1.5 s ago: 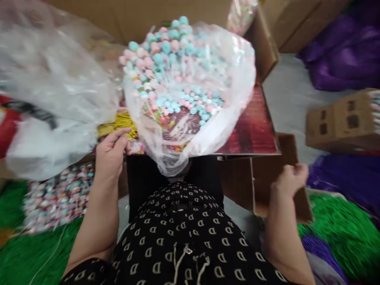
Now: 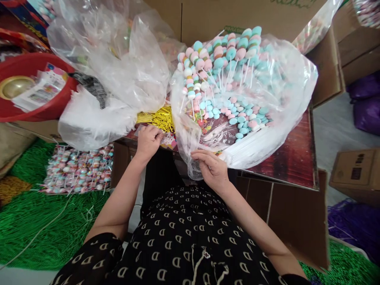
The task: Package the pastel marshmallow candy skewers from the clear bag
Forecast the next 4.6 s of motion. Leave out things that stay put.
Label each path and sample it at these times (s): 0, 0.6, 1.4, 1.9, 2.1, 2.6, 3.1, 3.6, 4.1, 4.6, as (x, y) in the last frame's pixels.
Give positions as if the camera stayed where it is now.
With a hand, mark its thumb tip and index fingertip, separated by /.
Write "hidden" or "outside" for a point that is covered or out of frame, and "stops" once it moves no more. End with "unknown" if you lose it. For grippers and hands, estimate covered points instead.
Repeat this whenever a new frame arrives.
clear printed candy wrapper: (167, 140) (181, 134) (216, 134) (213, 135) (216, 133) (215, 136) (219, 143) (217, 140) (214, 137) (199, 129)
left hand: (163, 134)/(162, 138) (171, 131)/(170, 134) (213, 131)/(213, 125) (203, 123)/(202, 124) (209, 126)/(206, 127) (213, 124)/(199, 135) (219, 138)/(203, 145) (213, 134)/(200, 145) (207, 128)/(197, 141) (197, 118)/(186, 133)
right hand: (201, 160)/(189, 159) (184, 136)/(189, 124) (224, 124)/(222, 136) (228, 127)/(232, 116) (229, 124)/(227, 121) (227, 130)/(222, 137) (233, 131)/(228, 148) (225, 136)/(220, 136) (226, 119)/(231, 142) (243, 69)/(247, 67)

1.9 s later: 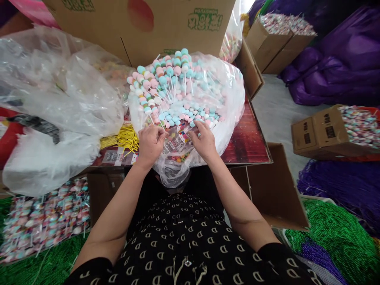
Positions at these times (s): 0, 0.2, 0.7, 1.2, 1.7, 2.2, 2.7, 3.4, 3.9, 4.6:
clear printed candy wrapper: (176, 142) (176, 140) (174, 143) (178, 148) (176, 146) (171, 145) (155, 141) (153, 135) (163, 142) (167, 154)
blue-tipped pastel marshmallow skewer: hidden hidden hidden hidden hidden hidden hidden (188, 93) (193, 142) (191, 155)
left hand: (164, 134)/(163, 135) (168, 136)/(165, 137) (166, 134)/(160, 146) (176, 145)/(167, 154) (170, 142)/(165, 154) (162, 138)/(161, 151) (149, 133)/(148, 147) (136, 135)/(144, 146) (147, 140)/(149, 147) (157, 151)/(157, 154)
right hand: (187, 132)/(189, 121) (182, 130)/(182, 127) (179, 136)/(182, 142) (184, 136)/(189, 150) (180, 141)/(180, 141) (171, 128)/(187, 145) (182, 84)/(186, 81) (202, 119)/(202, 128) (217, 153)/(212, 154) (217, 155)/(216, 156)

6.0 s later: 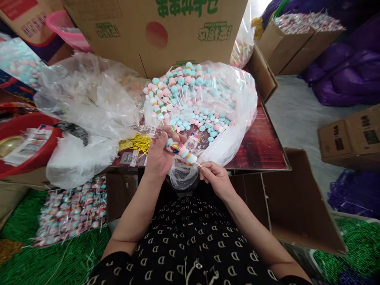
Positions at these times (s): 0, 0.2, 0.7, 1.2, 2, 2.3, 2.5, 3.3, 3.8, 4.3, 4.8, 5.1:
clear printed candy wrapper: (168, 143) (169, 144) (175, 147) (173, 140) (178, 137) (184, 137) (180, 139) (174, 142) (170, 140) (174, 141) (181, 143) (196, 145)
blue-tipped pastel marshmallow skewer: (181, 151) (181, 152) (179, 149) (173, 140) (179, 139) (184, 139) (180, 139) (174, 142) (170, 140) (174, 141) (181, 144) (195, 147)
left hand: (167, 132)/(169, 130) (169, 132)/(173, 133) (187, 144)/(186, 142) (188, 146)/(189, 145) (188, 150)/(192, 152) (191, 155)/(189, 154) (190, 155)/(184, 165) (183, 148)/(189, 150) (187, 151)/(189, 159) (188, 153)/(194, 156) (190, 157)/(189, 168) (197, 163)/(195, 172)
right hand: (200, 168)/(198, 170) (197, 168)/(196, 170) (195, 165)/(191, 172) (192, 167)/(187, 168) (191, 163)/(186, 168) (194, 162)/(189, 166) (194, 162)/(188, 157) (188, 166)/(182, 156) (189, 166)/(181, 162) (189, 159)/(183, 158) (201, 153)/(196, 145) (188, 152)/(184, 148)

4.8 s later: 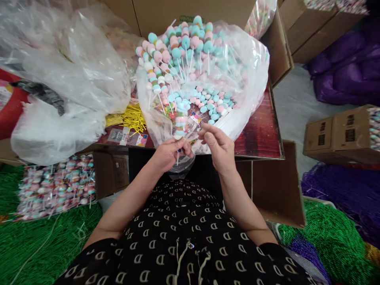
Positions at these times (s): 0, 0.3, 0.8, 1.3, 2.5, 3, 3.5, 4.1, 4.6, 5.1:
clear printed candy wrapper: (181, 121) (198, 125) (174, 116) (107, 119) (126, 117) (148, 113) (152, 112) (173, 123) (169, 111) (167, 108)
blue-tipped pastel marshmallow skewer: (181, 123) (197, 127) (173, 118) (107, 120) (126, 117) (149, 114) (152, 113) (172, 125) (169, 112) (167, 111)
gold twist tie: hidden hidden hidden hidden (141, 125) (151, 131) (154, 130) (166, 142) (167, 131) (167, 130)
left hand: (190, 138)/(187, 151) (198, 145)/(193, 155) (170, 136)/(169, 146) (116, 124)/(125, 136) (133, 127)/(138, 137) unknown
right hand: (203, 135)/(197, 126) (189, 132)/(184, 128) (161, 129)/(167, 124) (141, 128)/(147, 126) (144, 128)/(146, 129) (152, 134)/(151, 138) (156, 131)/(156, 134) (166, 142)/(160, 138) (169, 130)/(172, 136) (171, 132)/(171, 137)

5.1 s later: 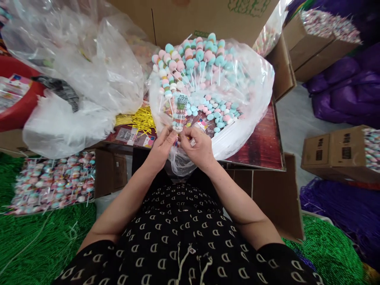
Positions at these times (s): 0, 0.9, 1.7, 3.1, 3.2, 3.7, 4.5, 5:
clear printed candy wrapper: (180, 112) (187, 145) (221, 146) hidden hidden hidden hidden hidden
blue-tipped pastel marshmallow skewer: (179, 115) (187, 145) (221, 147) hidden hidden hidden hidden hidden
gold twist tie: (178, 133) (186, 130) hidden hidden hidden hidden hidden hidden
clear printed candy wrapper: (199, 127) (199, 127) (199, 127) (203, 125) (204, 126) (204, 130) (199, 135) (197, 133)
left hand: (178, 130)/(180, 131) (177, 133)/(181, 142) (204, 157)/(207, 150) (193, 132)/(204, 126) (194, 134)/(207, 127) (195, 132)/(188, 140) (196, 135)/(187, 141) (191, 135)/(184, 140)
right hand: (181, 136)/(180, 141) (191, 125)/(188, 131) (222, 155)/(225, 157) (208, 127)/(211, 114) (207, 125)/(207, 119) (215, 128)/(213, 131) (207, 132)/(208, 138) (206, 123)/(208, 138)

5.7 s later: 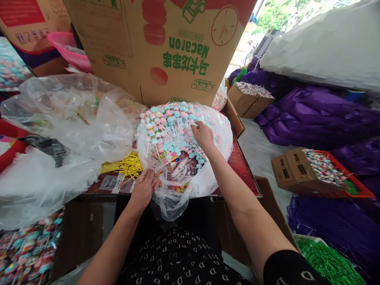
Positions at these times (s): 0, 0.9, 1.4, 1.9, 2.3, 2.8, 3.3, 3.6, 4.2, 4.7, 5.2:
clear printed candy wrapper: (164, 164) (165, 165) (169, 175) (176, 181) (176, 181) (173, 183) (173, 179) (167, 169) (161, 161) (166, 165) (170, 171)
pink and blue marshmallow skewer: hidden (194, 162) (195, 175) (189, 179) (190, 181) (187, 183) (184, 183) (179, 177) (175, 175) (174, 174) (171, 172)
left hand: (155, 167)/(152, 180) (157, 170)/(157, 178) (163, 177)/(155, 185) (168, 183)/(161, 191) (167, 180)/(158, 185) (164, 181)/(156, 186) (168, 178)/(165, 171) (167, 169)/(168, 156) (178, 174)/(178, 160) (187, 182)/(186, 176) (186, 177)/(183, 181)
right hand: (191, 125)/(192, 123) (219, 169)/(214, 170) (225, 179)/(220, 179) (215, 184)/(213, 184) (216, 185)/(213, 186) (214, 188)/(212, 190) (208, 190)/(205, 191) (198, 190)/(193, 190) (189, 194)/(181, 194) (189, 192)/(183, 191) (185, 193)/(179, 194)

